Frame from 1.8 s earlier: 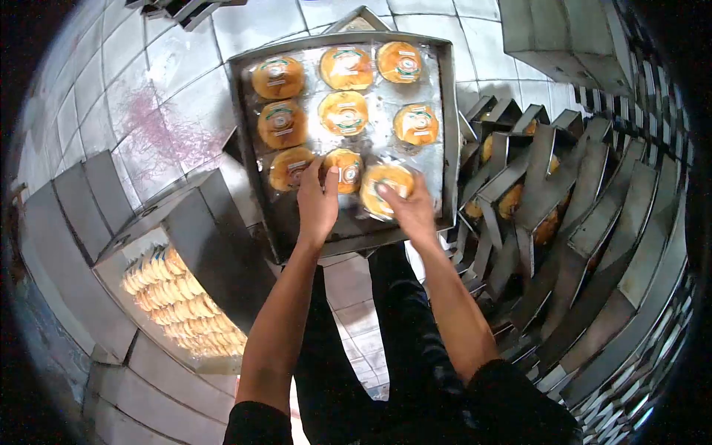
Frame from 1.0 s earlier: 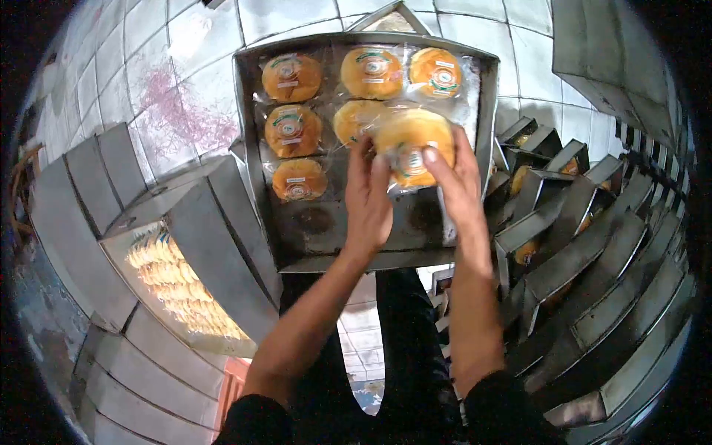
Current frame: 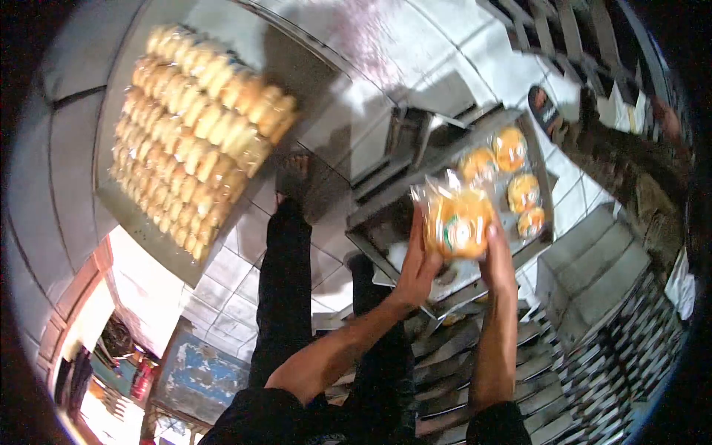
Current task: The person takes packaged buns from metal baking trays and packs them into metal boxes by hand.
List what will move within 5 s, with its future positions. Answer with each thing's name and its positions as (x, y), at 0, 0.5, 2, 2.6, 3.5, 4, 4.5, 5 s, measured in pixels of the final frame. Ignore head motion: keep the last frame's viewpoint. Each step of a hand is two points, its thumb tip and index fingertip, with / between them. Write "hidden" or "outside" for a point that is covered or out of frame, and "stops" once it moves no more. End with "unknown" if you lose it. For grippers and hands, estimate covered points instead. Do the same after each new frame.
packaged bun: (458, 220) (201, 69) hidden hidden hidden hidden hidden hidden
packaged bun: (523, 192) (523, 192) (523, 192) (518, 183) (479, 232) (430, 211) (478, 220) (438, 223)
left hand: (435, 247)/(414, 207) (191, 100)/(225, 79) (255, 31)/(254, 38) (503, 235)/(496, 226) (483, 241)/(477, 223) (411, 223)/(403, 206) (472, 230)/(467, 210) (413, 235)/(407, 209)
right hand: (487, 222)/(479, 198) (187, 56)/(237, 50) (490, 180)/(488, 177) (527, 200)/(548, 189) (510, 232)/(510, 218) (439, 215)/(460, 198) (502, 222)/(490, 212) (451, 224)/(458, 207)

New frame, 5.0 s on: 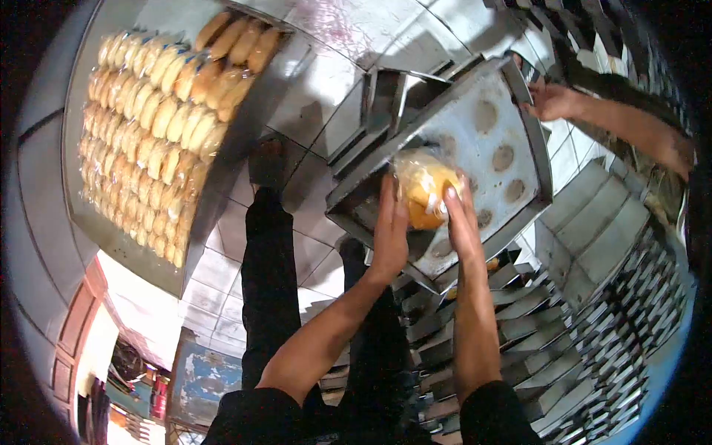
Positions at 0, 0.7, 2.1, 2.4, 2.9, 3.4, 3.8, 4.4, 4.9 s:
packaged bun: (428, 191) (117, 36) hidden hidden hidden hidden hidden hidden hidden
packaged bun: hidden hidden (402, 226) (440, 249) (492, 238) (484, 215) (519, 177) (394, 94) (99, 25)
left hand: (402, 207)/(391, 178) (132, 51)/(134, 48) (273, 159)/(287, 116) (455, 241)/(456, 225) (501, 219)/(483, 216) (503, 212)/(492, 191) (534, 167)/(517, 155) (278, 107)/(307, 37) (75, 52)/(99, 34)
right hand: (444, 190)/(449, 170) (129, 27)/(172, 5) (397, 223)/(421, 224) (443, 249)/(441, 250) (504, 239)/(496, 240) (497, 227)/(480, 213) (532, 199)/(516, 170) (440, 129)/(417, 106) (92, 16)/(123, 10)

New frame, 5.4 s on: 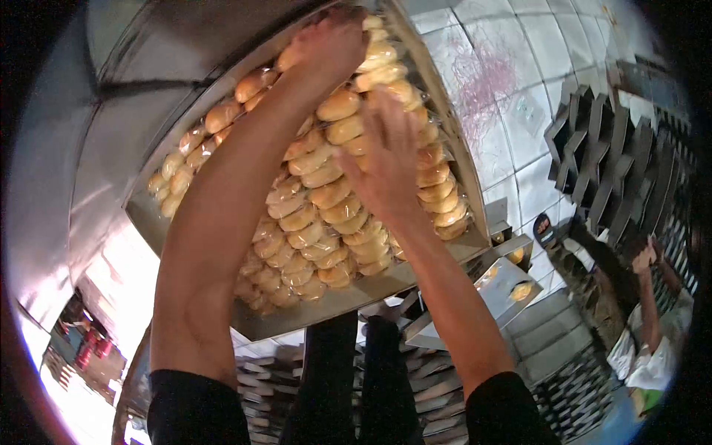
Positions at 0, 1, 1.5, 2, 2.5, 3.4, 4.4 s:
packaged bun: (521, 291) (479, 343) (499, 336) (512, 300) (488, 333) (204, 331) hidden
packaged bun: (515, 256) (515, 256) (491, 282) hidden hidden hidden hidden
left hand: (373, 38)/(356, 17) (516, 328)/(527, 322) (505, 309)/(514, 302) (506, 294)/(502, 281) (488, 325)/(480, 309) (220, 335)/(217, 316) (302, 397)/(300, 378)
right hand: (346, 137)/(382, 94) (472, 340)/(481, 332) (497, 334)/(493, 328) (508, 297)/(504, 286) (476, 337)/(470, 323) (227, 310)/(244, 289) (343, 399)/(354, 383)

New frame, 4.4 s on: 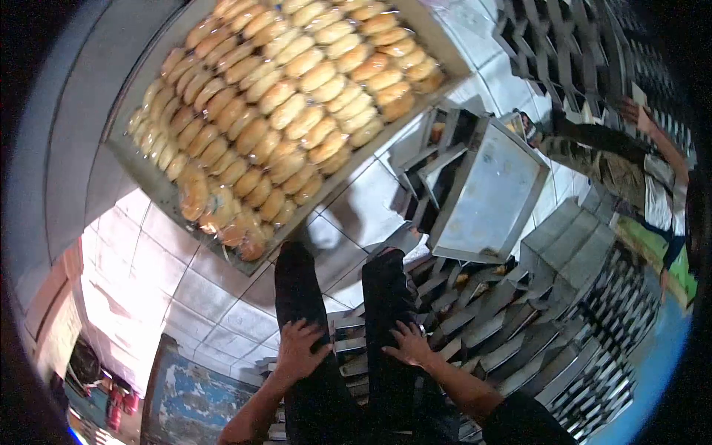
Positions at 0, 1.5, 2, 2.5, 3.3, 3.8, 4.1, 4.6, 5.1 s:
packaged bun: hidden (475, 216) (468, 203) (504, 197) (536, 160) (527, 184) (449, 172) (119, 146) (121, 133)
left hand: (327, 342)/(318, 315) (417, 232)/(417, 212) (486, 187)/(480, 177) (511, 186)/(501, 185) (536, 148)/(535, 142) (522, 185)/(520, 163) (449, 204)/(414, 152) (113, 189)/(100, 179) (140, 164)/(127, 136)
right hand: (382, 343)/(389, 320) (471, 200)/(474, 193) (455, 207)/(464, 198) (510, 202)/(502, 202) (546, 161)/(532, 146) (530, 192)/(517, 181) (463, 199)/(444, 171) (122, 147)/(143, 127) (160, 186)/(168, 151)

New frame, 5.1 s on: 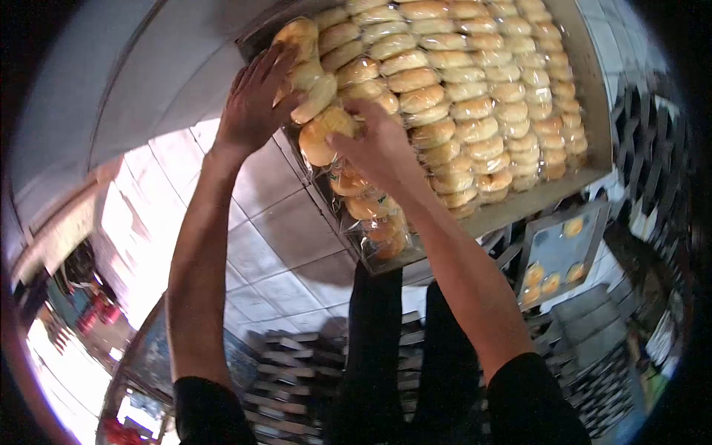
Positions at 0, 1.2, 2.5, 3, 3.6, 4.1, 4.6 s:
packaged bun: (534, 275) (534, 275) (534, 275) (534, 275) (534, 275) (526, 229) hidden
packaged bun: (531, 295) (531, 295) (539, 271) (553, 280) (585, 265) (570, 261) (578, 308)
left hand: (302, 96)/(295, 51) (523, 149)/(515, 104) (564, 265)/(562, 253) (561, 273)/(553, 276) (594, 266)/(593, 253) (576, 264)/(573, 243) (572, 324)/(572, 270)
right hand: (332, 141)/(351, 101) (543, 278)/(541, 274) (541, 276)/(552, 272) (563, 280)/(566, 282) (594, 272)/(585, 258) (584, 267)/(572, 249) (587, 315)/(576, 274)

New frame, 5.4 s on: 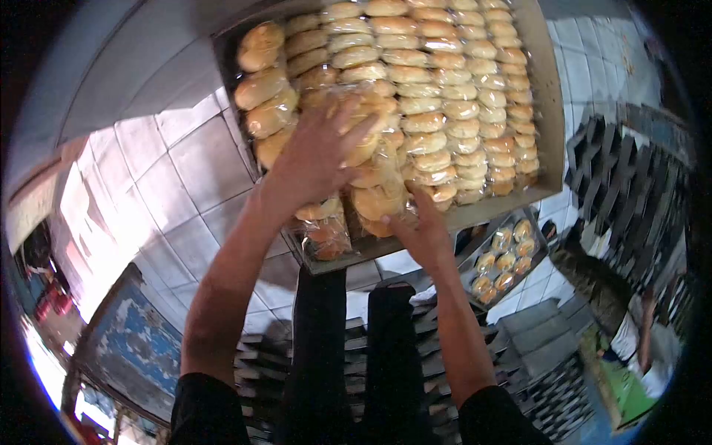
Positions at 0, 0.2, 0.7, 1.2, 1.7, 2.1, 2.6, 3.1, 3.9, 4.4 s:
packaged bun: hidden (487, 263) (487, 263) (498, 275) (513, 281) (528, 283) (543, 279) (539, 204) (444, 161) (491, 219)
left hand: (362, 164)/(369, 106) (372, 150)/(369, 96) (504, 238)/(512, 193) (525, 279)/(527, 271) (522, 276)/(513, 275) (533, 280)/(532, 273) (545, 277)/(540, 263) (540, 227)/(494, 157) (345, 113)/(352, 71) (465, 178)/(474, 143)
right hand: (387, 214)/(409, 182) (383, 230)/(409, 196) (497, 266)/(495, 263) (503, 276)/(497, 275) (518, 285)/(514, 289) (532, 288)/(521, 281) (545, 285)/(537, 277) (535, 230)/(525, 190) (449, 165)/(456, 130) (498, 238)/(502, 221)

